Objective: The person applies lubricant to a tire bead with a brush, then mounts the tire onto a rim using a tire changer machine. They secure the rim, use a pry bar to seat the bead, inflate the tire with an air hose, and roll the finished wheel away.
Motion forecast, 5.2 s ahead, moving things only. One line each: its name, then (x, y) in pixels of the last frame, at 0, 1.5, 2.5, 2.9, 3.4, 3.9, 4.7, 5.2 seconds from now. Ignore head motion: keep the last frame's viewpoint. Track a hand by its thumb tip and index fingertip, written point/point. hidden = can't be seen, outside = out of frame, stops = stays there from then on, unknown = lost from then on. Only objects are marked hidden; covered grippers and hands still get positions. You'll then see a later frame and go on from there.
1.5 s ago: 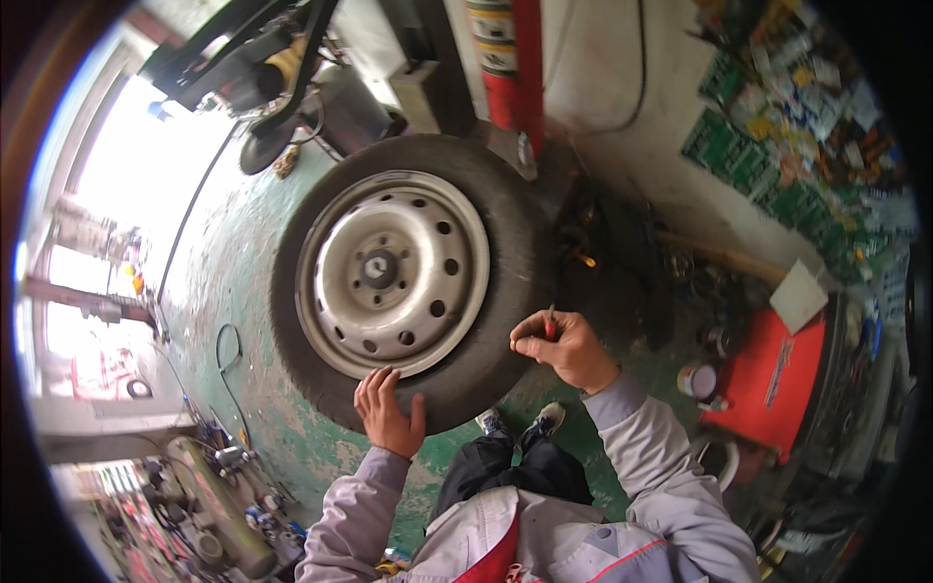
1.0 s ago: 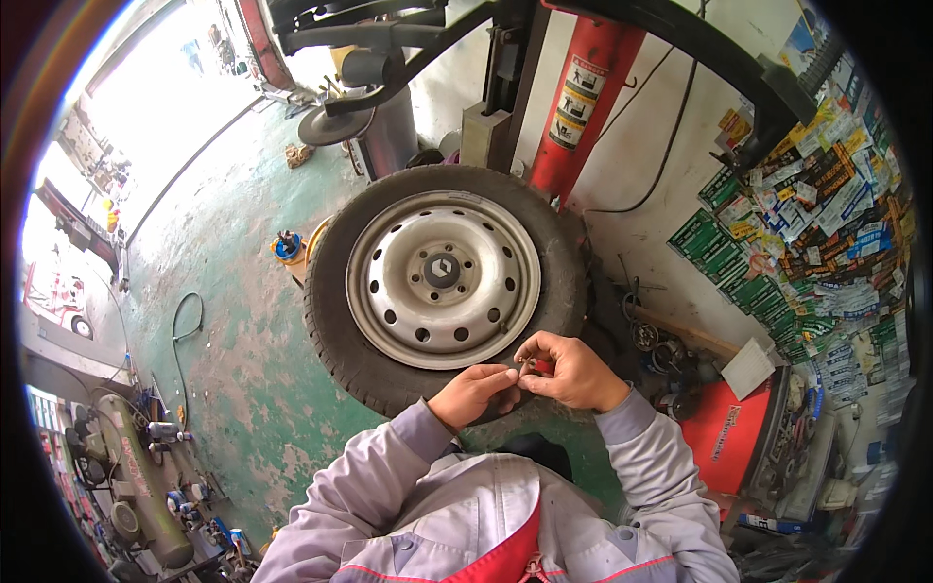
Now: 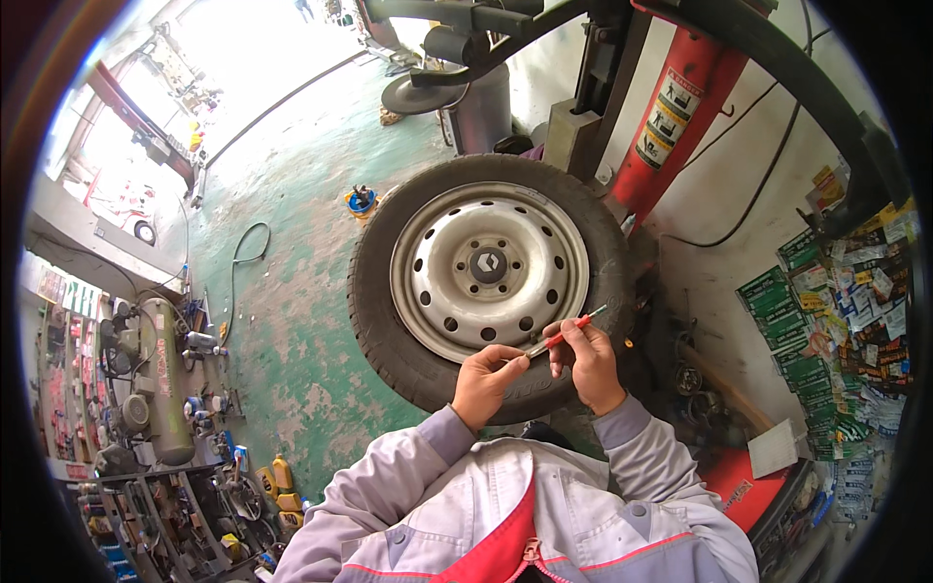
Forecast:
red-handled valve core tool: (569, 329) (516, 306) (506, 304) (521, 305) (529, 302) stops
left hand: (524, 360)/(525, 357) (520, 337)/(515, 331) (512, 336)/(511, 336) (528, 332)/(520, 324) (535, 332)/(528, 327) stops
right hand: (568, 320)/(547, 334) (517, 315)/(521, 311) (508, 317)/(516, 317) (515, 315)/(529, 309) (522, 309)/(536, 301) (519, 306)/(537, 297) (522, 313)/(537, 304) (521, 314)/(536, 306)

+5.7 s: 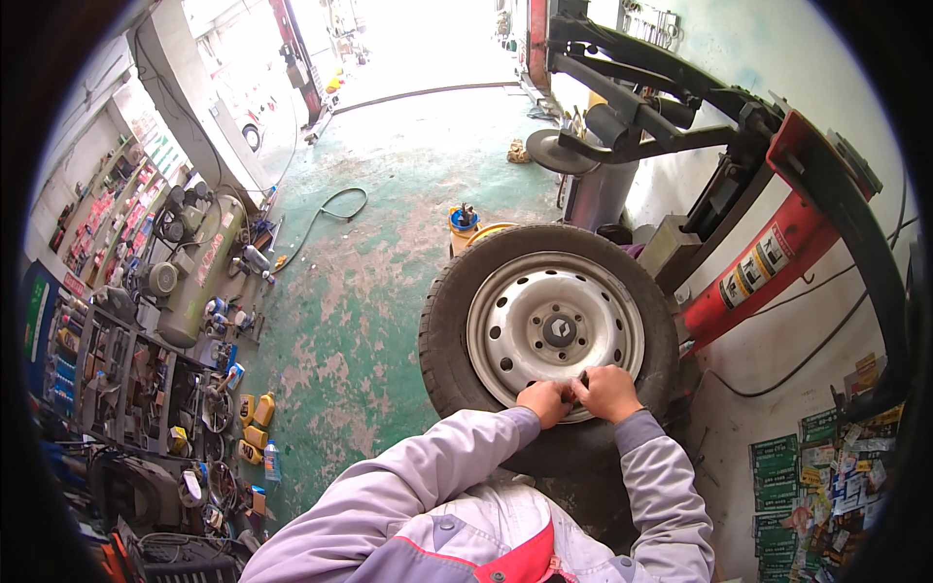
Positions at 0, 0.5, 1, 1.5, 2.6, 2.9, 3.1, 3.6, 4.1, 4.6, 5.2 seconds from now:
left hand: (569, 408)/(569, 397) (570, 409)/(569, 398) (572, 408)/(570, 399) (575, 410)/(573, 400) (509, 460)/(538, 421) (506, 460)/(530, 419) (504, 458)/(524, 419) (502, 458)/(518, 418) (499, 454)/(512, 410) (510, 456)/(523, 413) (518, 462)/(530, 415)
right hand: (570, 381)/(584, 383) (574, 378)/(589, 385) (574, 382)/(584, 387) (576, 382)/(587, 388) (560, 448)/(557, 451) (562, 432)/(561, 434) (552, 436)/(549, 435) (536, 456)/(533, 456) (536, 440)/(540, 437) (518, 445)/(535, 438) (548, 438)/(554, 437)

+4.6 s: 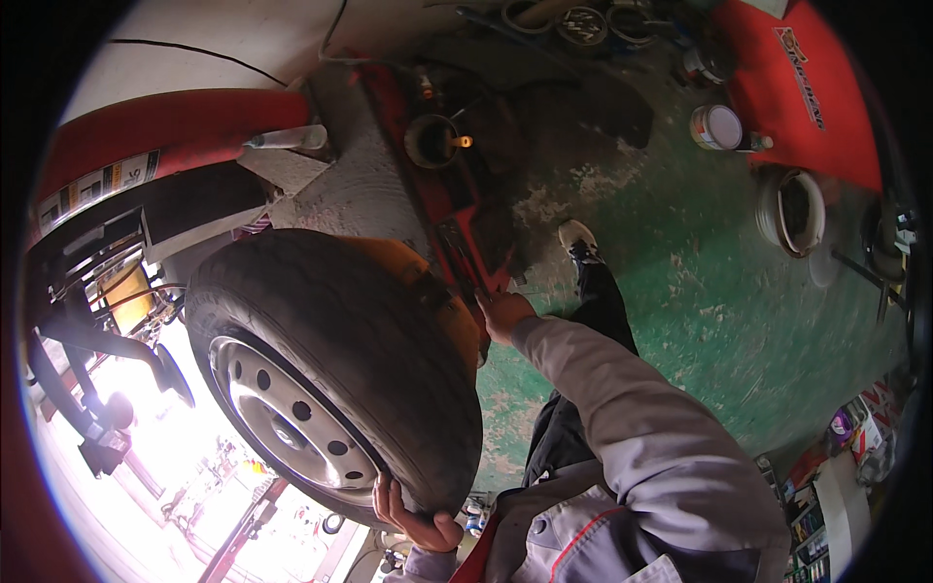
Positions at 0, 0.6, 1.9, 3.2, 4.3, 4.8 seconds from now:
black tire on silver steel rim: (332, 382) (332, 382) (332, 382) (332, 382) (326, 314) (330, 303)
left hand: (442, 514)/(391, 483) (441, 520)/(387, 484) (387, 510)/(387, 492) (474, 557)/(473, 554) (488, 558)/(487, 554) (467, 561)/(466, 556)
right hand: (492, 317)/(480, 289) (475, 275)/(474, 260) (407, 535)/(394, 530) (396, 427)/(364, 390) (381, 296)/(399, 220) (404, 259)/(458, 187)

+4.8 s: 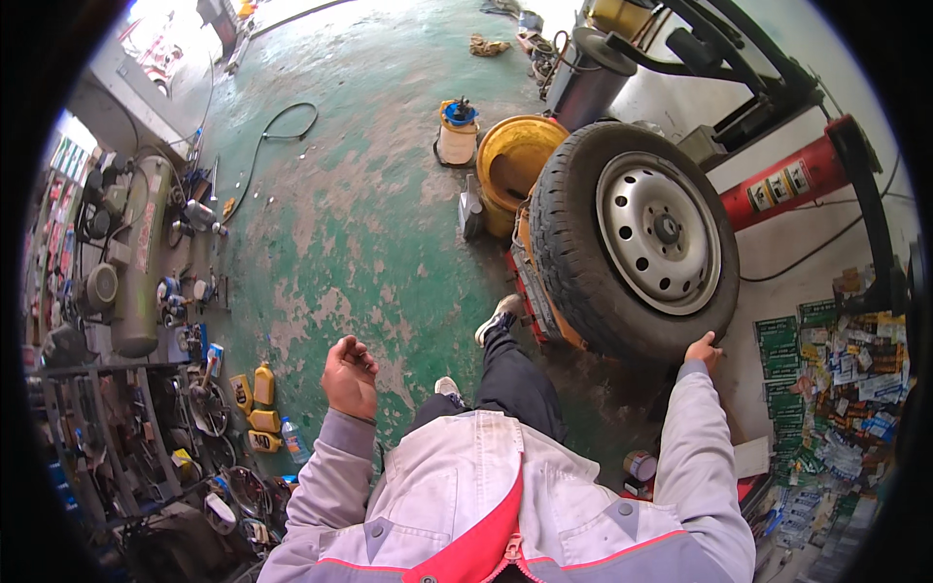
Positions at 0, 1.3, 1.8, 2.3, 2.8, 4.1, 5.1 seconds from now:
black tire on silver steel rim: (636, 242) (634, 245) (644, 231) (647, 214) (659, 223) (602, 185) (324, 293)
left hand: (338, 340)/(350, 339) (621, 283)/(621, 273) (627, 258)/(617, 245) (605, 239)/(589, 231) (654, 233)/(642, 230) (484, 287)/(474, 279) (291, 310)/(300, 316)
right hand: (711, 331)/(720, 350) (685, 363)/(677, 343) (718, 352)/(707, 332) (732, 353)/(723, 334) (743, 363)/(736, 351) (682, 377)/(700, 347) (332, 291)/(343, 274)

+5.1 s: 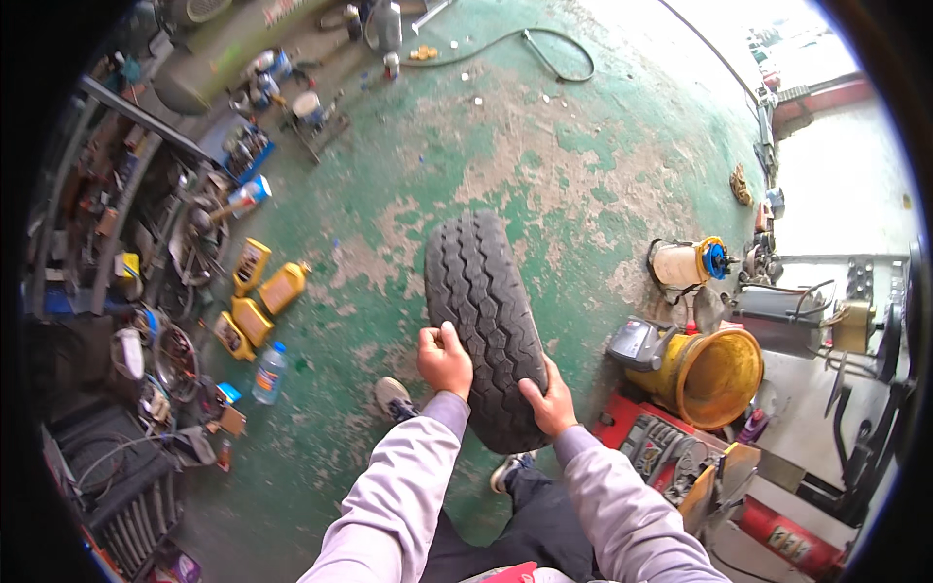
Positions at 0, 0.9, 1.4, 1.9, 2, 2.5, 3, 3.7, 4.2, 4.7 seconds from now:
black tire on silver steel rim: (488, 328) (531, 263) (562, 190) (563, 91) (567, 79) (602, 36) (618, 5) outside outside outside
left hand: (439, 323)/(443, 339) (521, 274)/(499, 276) (560, 144)/(539, 151) (554, 103)/(509, 99) (564, 75)/(520, 76) (592, 45)/(560, 49) outside outside outside outside
right hand: (528, 377)/(542, 349) (583, 323)/(577, 315) (616, 220)/(616, 238) (596, 138)/(616, 154) (561, 149)/(597, 168) (642, 38)/(658, 62) (585, 18)/(626, 27) outside outside outside

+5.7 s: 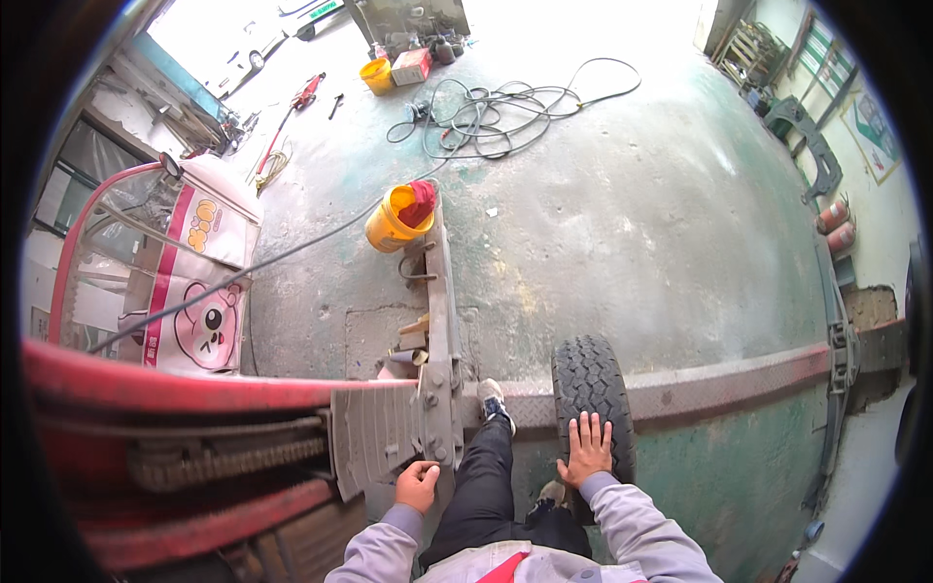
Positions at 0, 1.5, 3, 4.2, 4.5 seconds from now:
black tire on silver steel rim: (592, 415) (548, 86) (533, 10) outside (517, 3)
left hand: (437, 465)/(437, 461) (377, 140)/(379, 145) (524, 3)/outside (485, 7)/(483, 18) (483, 21)/(494, 27)
right hand: (560, 461)/(576, 419) (547, 88)/(566, 68) (544, 21)/(556, 33) outside outside

